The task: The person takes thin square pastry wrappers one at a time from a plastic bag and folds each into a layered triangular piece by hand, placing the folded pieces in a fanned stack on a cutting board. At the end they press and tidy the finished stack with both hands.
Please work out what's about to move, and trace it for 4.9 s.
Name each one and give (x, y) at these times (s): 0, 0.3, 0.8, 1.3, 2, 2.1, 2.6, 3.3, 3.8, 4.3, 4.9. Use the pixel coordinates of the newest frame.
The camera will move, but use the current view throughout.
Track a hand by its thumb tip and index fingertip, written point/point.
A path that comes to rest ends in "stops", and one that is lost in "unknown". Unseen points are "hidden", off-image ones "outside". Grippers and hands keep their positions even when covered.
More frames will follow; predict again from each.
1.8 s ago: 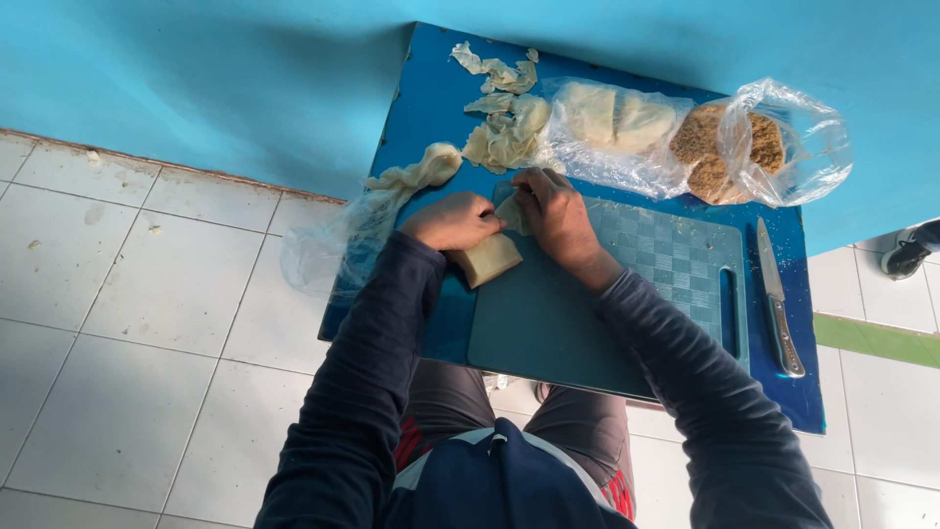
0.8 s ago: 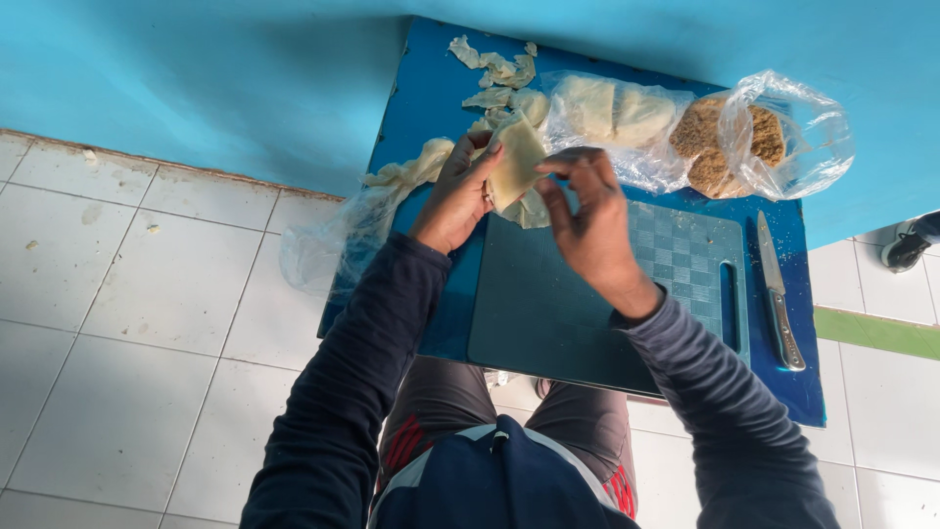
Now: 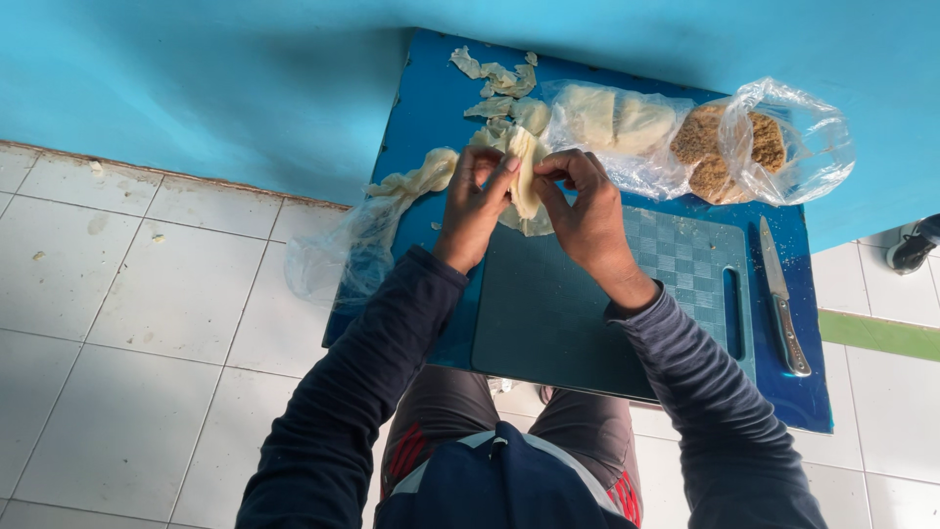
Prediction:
stack of square pastry wrappers: (521, 169) (521, 169) (512, 172) (493, 172) (463, 158) (469, 159) (475, 162) (529, 182) (519, 190) (518, 194) (455, 157)
thin square pastry wrapper: hidden hidden (534, 186) (551, 176) (522, 209) (521, 212) (523, 217) (529, 232) stops
left hand: (517, 157)/(508, 155) (530, 178)/(503, 151) (528, 181)/(506, 158) (487, 154)/(470, 143) (449, 140)/(429, 131) (455, 141)/(435, 133) (463, 146)/(442, 137) (521, 185)/(509, 165) (527, 188)/(506, 167) (535, 197)/(510, 166) (446, 140)/(423, 134)
right hand: (538, 184)/(543, 168) (530, 197)/(537, 178) (535, 195)/(533, 189) (572, 171)/(563, 162) (528, 239)/(524, 222) (527, 250)/(521, 225) (525, 262)/(516, 238) (520, 211)/(542, 184) (547, 204)/(547, 194) (561, 198)/(562, 189) (562, 193)/(561, 187)

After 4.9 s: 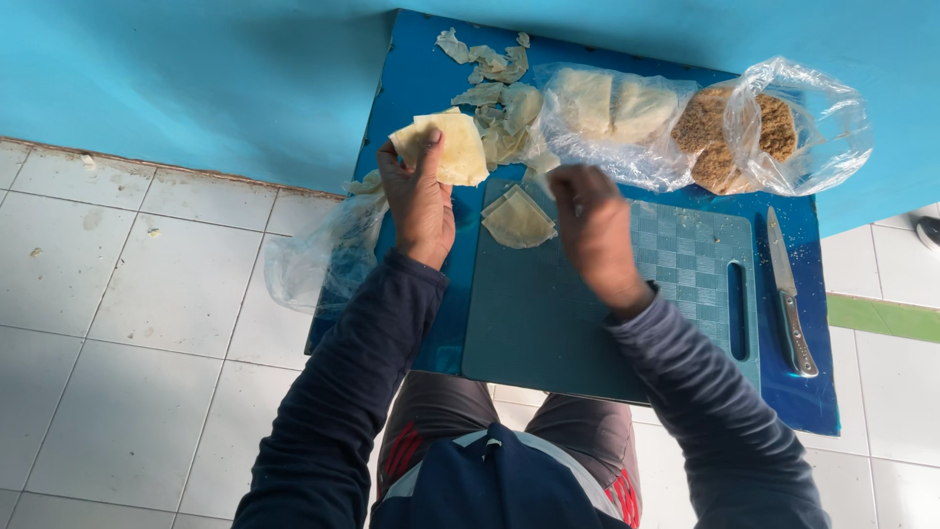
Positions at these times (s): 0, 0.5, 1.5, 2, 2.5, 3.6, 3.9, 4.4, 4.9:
stack of square pastry wrappers: (445, 148) (454, 153) (465, 157) (516, 176) (526, 179) (476, 152) (481, 154) (525, 169) (549, 176)
thin square pastry wrapper: (543, 173) (519, 216) (522, 220) (519, 238) (519, 238) hidden hidden hidden hidden
thin square pastry wrapper: hidden hidden hidden hidden (559, 167) (520, 223) (520, 224) (521, 246) (521, 246)
left hand: (434, 130)/(410, 125) (444, 137)/(420, 131) (458, 142)/(435, 137) (488, 157)/(488, 156) (523, 172)/(509, 167) (453, 136)/(448, 140) (456, 139)/(452, 140) (494, 154)/(494, 155) (538, 198)/(532, 168)
right hand: (558, 184)/(557, 178) (516, 259)/(505, 230) (513, 267)/(501, 240) (523, 217)/(546, 180) (556, 182)/(562, 174) (523, 273)/(507, 243) (523, 274)/(505, 243) (541, 216)/(559, 191) (543, 213)/(564, 189)

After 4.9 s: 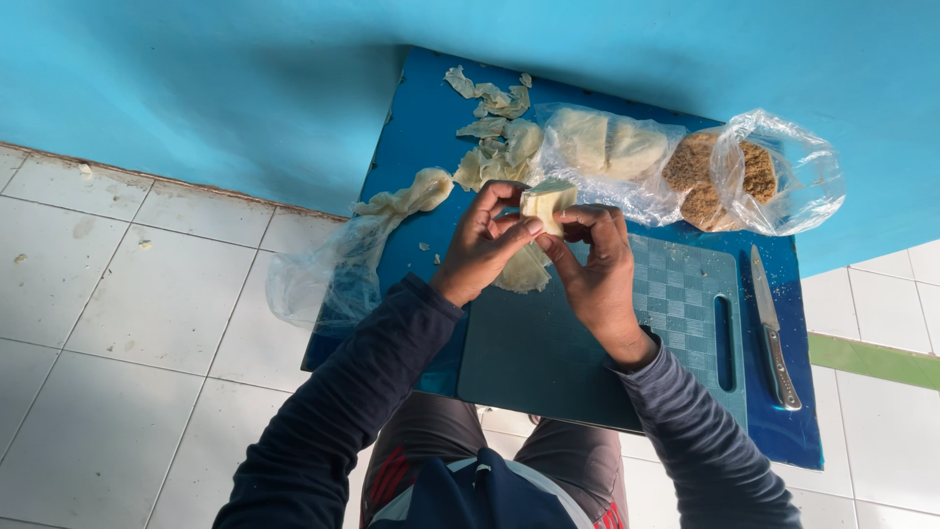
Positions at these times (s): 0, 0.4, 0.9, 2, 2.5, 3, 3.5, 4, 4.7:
stack of square pastry wrappers: (546, 206) (525, 217) (466, 168) (484, 178) (535, 210) (538, 214) (530, 224) (480, 177) (486, 183)
thin square pastry wrapper: hidden (572, 208) (518, 250) (516, 269) (517, 284) (517, 284) (517, 284) hidden hidden
thin square pastry wrapper: hidden hidden hidden hidden hidden (549, 221) (565, 217) (527, 262) (512, 278)
left hand: (536, 226)/(531, 197) (511, 208)/(504, 194) (438, 163)/(433, 153) (460, 174)/(453, 165) (514, 208)/(515, 169) (537, 227)/(533, 188) (539, 224)/(533, 191) (464, 171)/(451, 153) (474, 175)/(459, 156)
right hand: (539, 241)/(561, 218) (582, 220)/(580, 212) (539, 264)/(534, 253) (515, 314)/(504, 282) (531, 255)/(553, 221) (551, 241)/(558, 223) (568, 229)/(565, 219) (551, 256)/(549, 247) (512, 324)/(502, 292)

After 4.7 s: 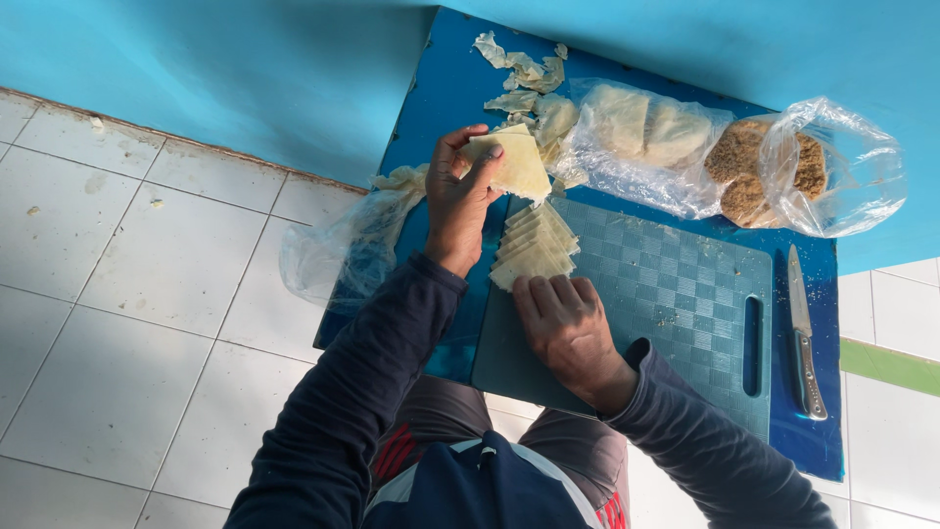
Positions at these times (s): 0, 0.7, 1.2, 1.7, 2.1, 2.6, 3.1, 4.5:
stack of square pastry wrappers: (511, 162) (531, 166) (571, 205) (563, 209) (552, 207) (502, 156) (512, 162) (549, 183)
thin square pastry wrapper: hidden hidden hidden (583, 208) (602, 203) (519, 274) (525, 277) (526, 288)
left hand: (498, 153)/(484, 131) (508, 156)/(505, 135) (556, 216)/(569, 171) (561, 220)/(564, 176) (558, 203)/(549, 171) (489, 153)/(472, 132) (500, 160)/(482, 137) (535, 178)/(530, 153)
right hand: (528, 312)/(521, 278) (518, 291)/(528, 266) (557, 247)/(595, 207) (586, 226)/(587, 212) (615, 215)/(608, 206) (542, 290)/(531, 266) (531, 326)/(513, 290) (555, 271)/(563, 253)

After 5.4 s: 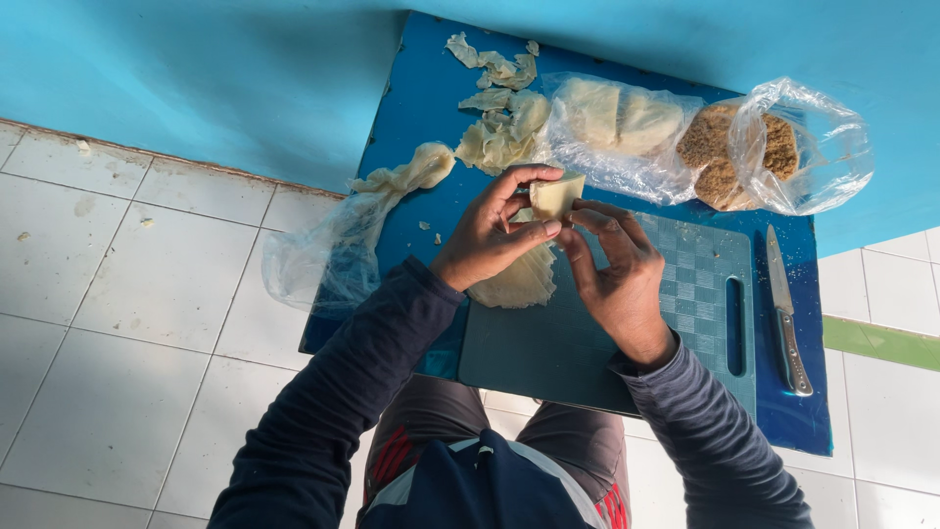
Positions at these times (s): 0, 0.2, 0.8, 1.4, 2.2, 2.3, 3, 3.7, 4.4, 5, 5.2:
stack of square pastry wrappers: (554, 198) (556, 201) (545, 198) (529, 204) (493, 164) (494, 164) (496, 165) (521, 170) (543, 191) (538, 197) (526, 177)
thin square pastry wrapper: hidden hidden (561, 205) (592, 199) (511, 279) (510, 279) (512, 283) (507, 293) stops
left hand: (553, 232)/(556, 175) (539, 222)/(555, 175) (552, 220)/(546, 180) (522, 194)/(515, 165) (473, 157)/(460, 136) (476, 157)/(462, 137) (477, 158)/(464, 137) (504, 169)/(493, 143) (553, 216)/(543, 170) (527, 200)/(523, 167) (508, 182)/(500, 152)
right hand: (562, 232)/(576, 213) (554, 240)/(578, 213) (562, 233)/(568, 218) (619, 204)/(610, 197) (519, 320)/(503, 282) (519, 319)/(504, 283) (514, 324)/(497, 288) (525, 282)/(526, 251) (557, 221)/(565, 200) (612, 201)/(608, 196) (635, 197)/(629, 190)

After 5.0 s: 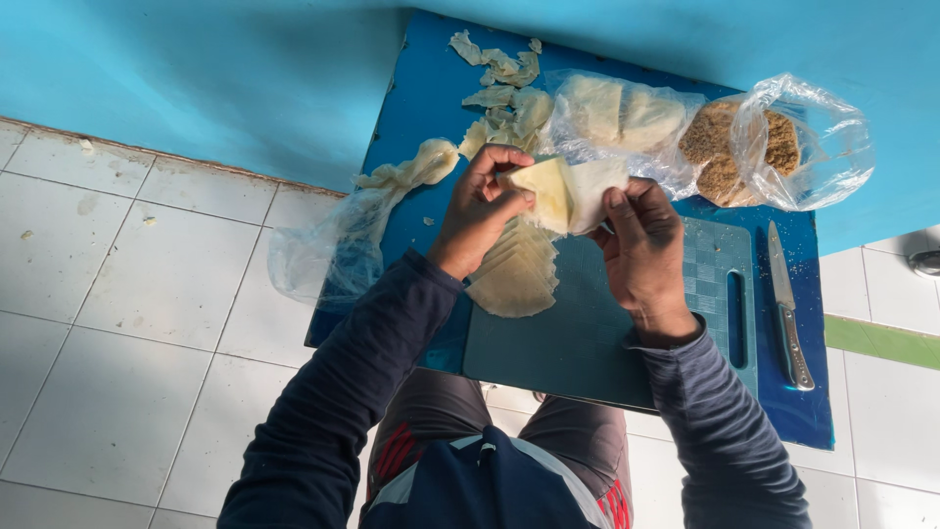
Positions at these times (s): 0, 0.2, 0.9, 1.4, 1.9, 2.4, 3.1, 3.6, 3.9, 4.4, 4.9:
stack of square pastry wrappers: (540, 194) (529, 174) (502, 152) (506, 154) (546, 180) (552, 197) (547, 210) (544, 206) (551, 217) (563, 210) (558, 214)
thin square pastry wrapper: (595, 191) (604, 201) (514, 283) (516, 287) (515, 302) stops
thin square pastry wrapper: hidden hidden hidden hidden hidden hidden (572, 205) (608, 204) (589, 219) hidden hidden
left hand: (529, 197)/(526, 164) (510, 179)/(503, 149) (483, 157)/(468, 130) (488, 159)/(473, 131) (533, 188)/(527, 152) (559, 215)/(558, 171) (557, 210)/(553, 184) (530, 193)/(526, 172) (558, 216)/(554, 193) (563, 225)/(557, 194) (564, 239)/(553, 201)
right hand: (615, 198)/(610, 193) (638, 194)/(631, 186) (518, 322)/(507, 291) (511, 329)/(501, 296) (551, 261)/(565, 229) (575, 213)/(581, 201) (579, 213)/(580, 208) (641, 207)/(633, 198) (601, 214)/(597, 203) (568, 239)/(581, 215) (586, 229)/(583, 222)

